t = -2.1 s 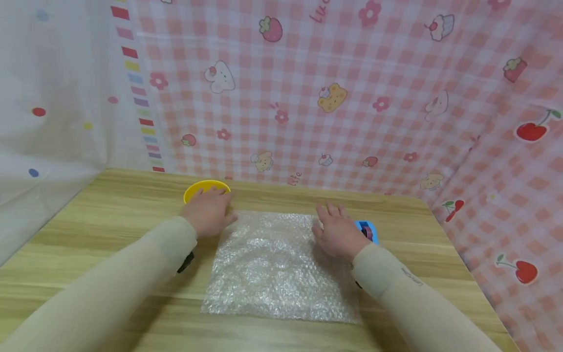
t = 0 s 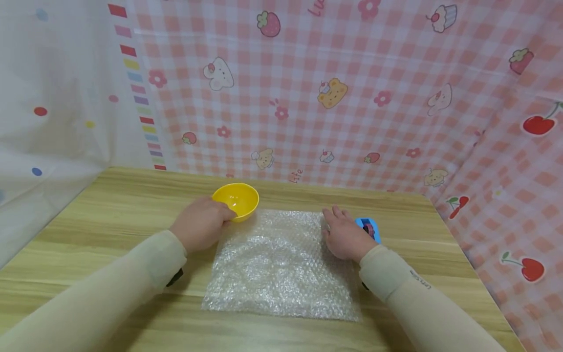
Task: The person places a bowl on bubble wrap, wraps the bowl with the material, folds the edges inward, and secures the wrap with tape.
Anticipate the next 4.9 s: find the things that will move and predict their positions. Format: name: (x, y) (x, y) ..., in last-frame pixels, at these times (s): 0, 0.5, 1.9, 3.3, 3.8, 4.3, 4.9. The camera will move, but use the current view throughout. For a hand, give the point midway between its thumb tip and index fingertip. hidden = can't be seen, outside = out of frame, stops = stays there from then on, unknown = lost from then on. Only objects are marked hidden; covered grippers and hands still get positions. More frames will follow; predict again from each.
yellow plastic bowl: (236, 201) (259, 215) (291, 244) stops
clear bubble wrap sheet: (280, 262) (280, 262) (280, 262) (280, 262) (281, 275) stops
left hand: (233, 223) (252, 236) (278, 265) stops
right hand: (320, 217) (320, 217) (316, 216) (324, 212) (329, 207) (328, 225) (316, 221)

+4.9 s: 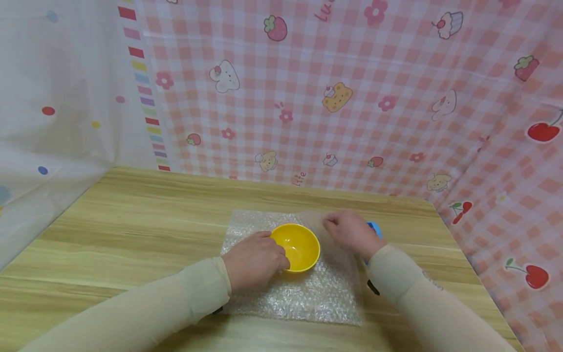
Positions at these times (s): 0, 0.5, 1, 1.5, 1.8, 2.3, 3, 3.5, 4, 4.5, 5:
clear bubble wrap sheet: (287, 277) (287, 277) (285, 278) (283, 278) (282, 279) (279, 278) (276, 275) (273, 272) stops
left hand: (280, 268) (281, 268) (281, 267) (282, 266) (281, 255) (277, 246) (269, 241) (249, 229) (238, 221) stops
right hand: (319, 224) (305, 221) (294, 233) (288, 238) (288, 240) (286, 242) stops

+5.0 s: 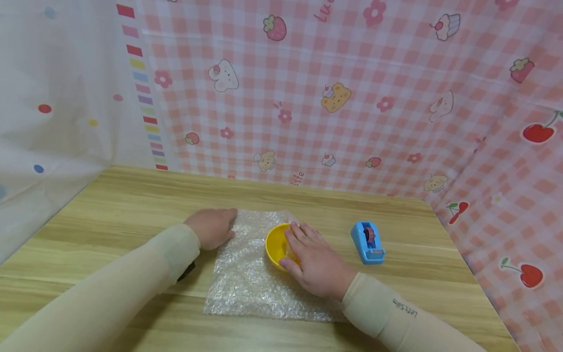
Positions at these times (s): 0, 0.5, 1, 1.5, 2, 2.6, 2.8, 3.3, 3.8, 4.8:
left hand: (236, 222) (238, 219) (243, 215) (243, 209) (249, 209) (257, 214) (260, 213) (267, 214) (275, 222) (285, 238)

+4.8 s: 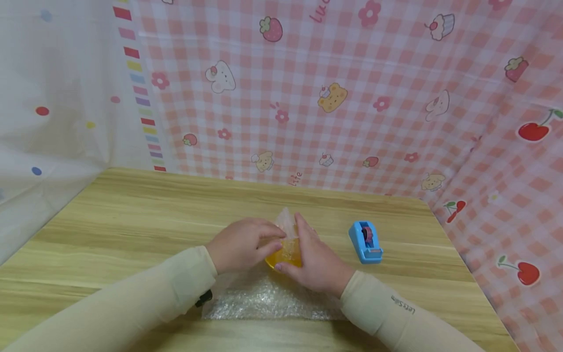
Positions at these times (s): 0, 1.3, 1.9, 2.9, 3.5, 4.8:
right hand: (285, 234) (285, 234) (286, 237) (293, 245) (293, 245) (307, 238)

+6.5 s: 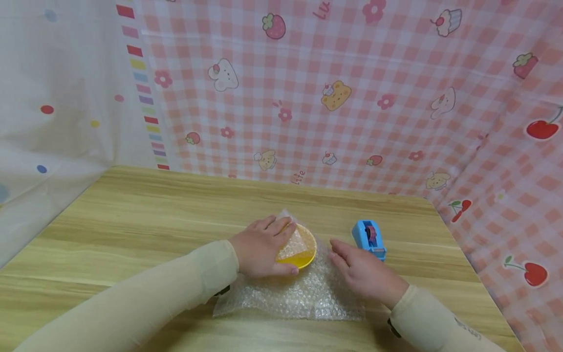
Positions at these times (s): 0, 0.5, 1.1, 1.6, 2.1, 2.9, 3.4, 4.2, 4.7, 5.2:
right hand: (325, 243) (329, 260) (340, 278) (343, 273) (340, 267) (334, 268) (332, 260) (319, 247) (309, 242) (301, 238)

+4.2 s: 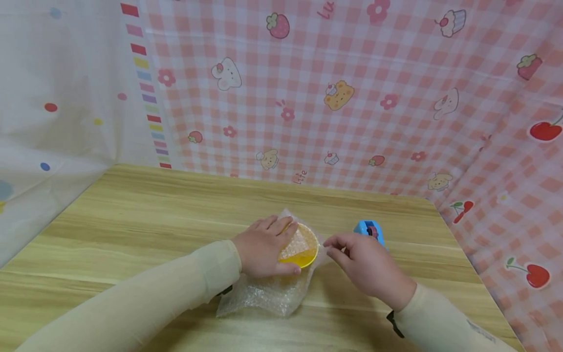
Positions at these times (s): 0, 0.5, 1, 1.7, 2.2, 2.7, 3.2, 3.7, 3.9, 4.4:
clear bubble wrap sheet: (283, 280) (282, 279) (282, 279) (281, 277) (280, 277) (279, 277) (276, 273) (271, 271) stops
right hand: (321, 247) (312, 241) (303, 238) (295, 233) (291, 233) (288, 223) stops

